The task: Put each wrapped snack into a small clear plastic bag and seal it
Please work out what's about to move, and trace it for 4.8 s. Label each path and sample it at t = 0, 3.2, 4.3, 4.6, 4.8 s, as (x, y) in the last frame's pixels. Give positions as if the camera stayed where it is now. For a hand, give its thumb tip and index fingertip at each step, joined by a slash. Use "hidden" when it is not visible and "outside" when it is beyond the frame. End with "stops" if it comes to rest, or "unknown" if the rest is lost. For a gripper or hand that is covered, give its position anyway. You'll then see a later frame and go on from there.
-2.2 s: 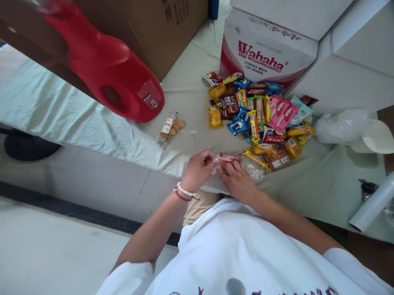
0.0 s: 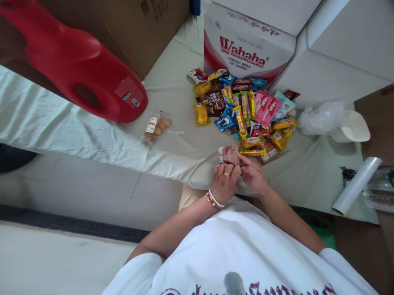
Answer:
dark red snack packet: (230, 156) hidden hidden hidden (350, 105)
clear plastic wrap piece: hidden hidden hidden (359, 93) (260, 144)

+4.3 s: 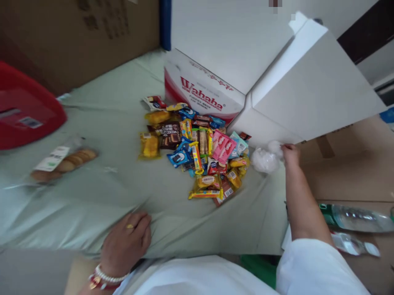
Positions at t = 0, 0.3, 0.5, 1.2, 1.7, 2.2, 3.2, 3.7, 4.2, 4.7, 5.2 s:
clear plastic wrap piece: hidden (289, 149) (207, 193) (144, 227) (172, 234) (178, 227) (190, 216) (195, 219) (198, 217) (188, 227) (190, 234)
left hand: (146, 221)/(152, 219) (143, 221)/(150, 220) (182, 219)/(184, 206) (159, 215)/(164, 203) (181, 227)/(171, 219) (173, 221)/(178, 220) (176, 199)/(175, 212) (174, 202)/(174, 219) (170, 190)/(169, 211) (152, 196)/(162, 204) (175, 229)/(161, 195)

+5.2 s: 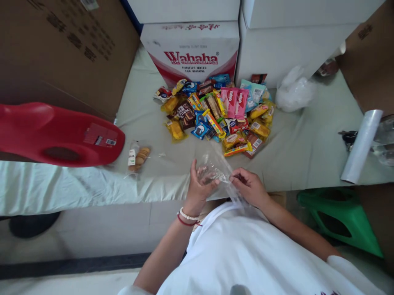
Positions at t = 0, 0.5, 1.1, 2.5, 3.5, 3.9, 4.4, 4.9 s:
pink wafer packets: (234, 102) (234, 102) (234, 102) (233, 102) (217, 165) (217, 173) (213, 165) (208, 166)
clear plastic wrap piece: (219, 170) (231, 163) (208, 185) (183, 178) stops
left hand: (216, 177)/(198, 160) (231, 175)/(226, 174) (183, 174)/(173, 167) (206, 179)/(218, 172) (200, 179)/(199, 166) (191, 170)/(188, 159) (192, 169)/(189, 156) (187, 183)/(192, 181)
right hand: (231, 176)/(232, 179) (228, 177)/(228, 177) (241, 167)/(243, 170) (234, 102)/(247, 101) (219, 167)/(214, 157) (224, 177)/(211, 162) (221, 176)/(209, 156) (237, 198)/(229, 180)

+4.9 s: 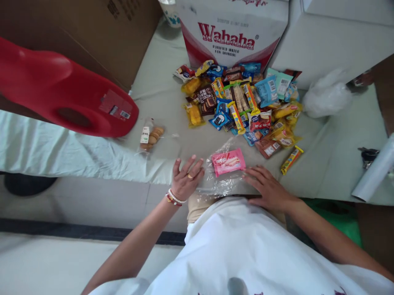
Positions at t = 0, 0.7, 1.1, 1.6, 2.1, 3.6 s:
pink wafer packets: (228, 162) (228, 162) (228, 162) (228, 162) (225, 154) (216, 155)
clear plastic wrap piece: (222, 175) (218, 160) (220, 158) (218, 153) stops
left hand: (197, 172)/(203, 170) (212, 194)/(221, 187) (199, 158)/(199, 163) (202, 152)/(190, 134) (199, 149)/(199, 154) (219, 157)/(211, 152)
right hand: (247, 195)/(242, 176) (244, 152)/(245, 156) (249, 153)/(252, 158) (218, 135)/(214, 134) (217, 164)/(213, 155) (226, 154)/(222, 154)

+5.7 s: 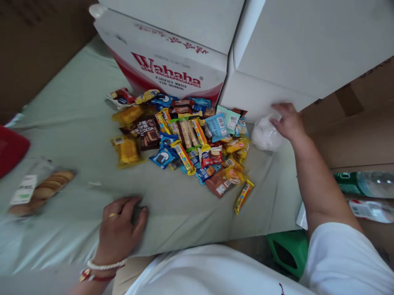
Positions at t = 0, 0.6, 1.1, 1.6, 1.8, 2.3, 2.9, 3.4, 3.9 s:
clear plastic wrap piece: hidden (170, 213) (134, 215) (118, 236) (126, 227) (168, 206) (169, 223) (179, 221) (178, 221)
crumpled wad of clear plastic: (267, 133) (253, 152) (246, 155) (262, 142) (267, 139) stops
left hand: (146, 208)/(144, 201) (153, 210)/(163, 205) (119, 225)/(121, 221) (100, 241)/(111, 237) (115, 239)/(123, 231) (144, 225)/(143, 218) (159, 214)/(156, 228) (148, 226)/(149, 227) (166, 226)/(158, 212)
right hand: (277, 117)/(276, 115) (174, 206)/(181, 204) (239, 156)/(242, 155) unknown

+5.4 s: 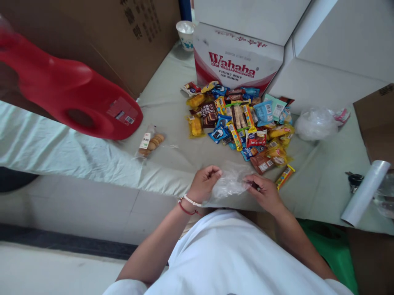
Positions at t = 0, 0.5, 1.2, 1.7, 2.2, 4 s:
clear plastic wrap piece: (230, 184) (221, 182) (221, 169) (235, 181) (235, 183) (215, 175)
left hand: (223, 172)/(220, 176) (186, 168)/(183, 173) (201, 184)/(212, 178) (203, 174)/(204, 174) (219, 174)/(213, 174) (203, 190)/(198, 163)
right hand: (244, 185)/(241, 183) (256, 203)/(254, 202) (229, 155)/(226, 155) (246, 156)/(244, 156) (247, 155)/(244, 155) (261, 118)/(271, 106)

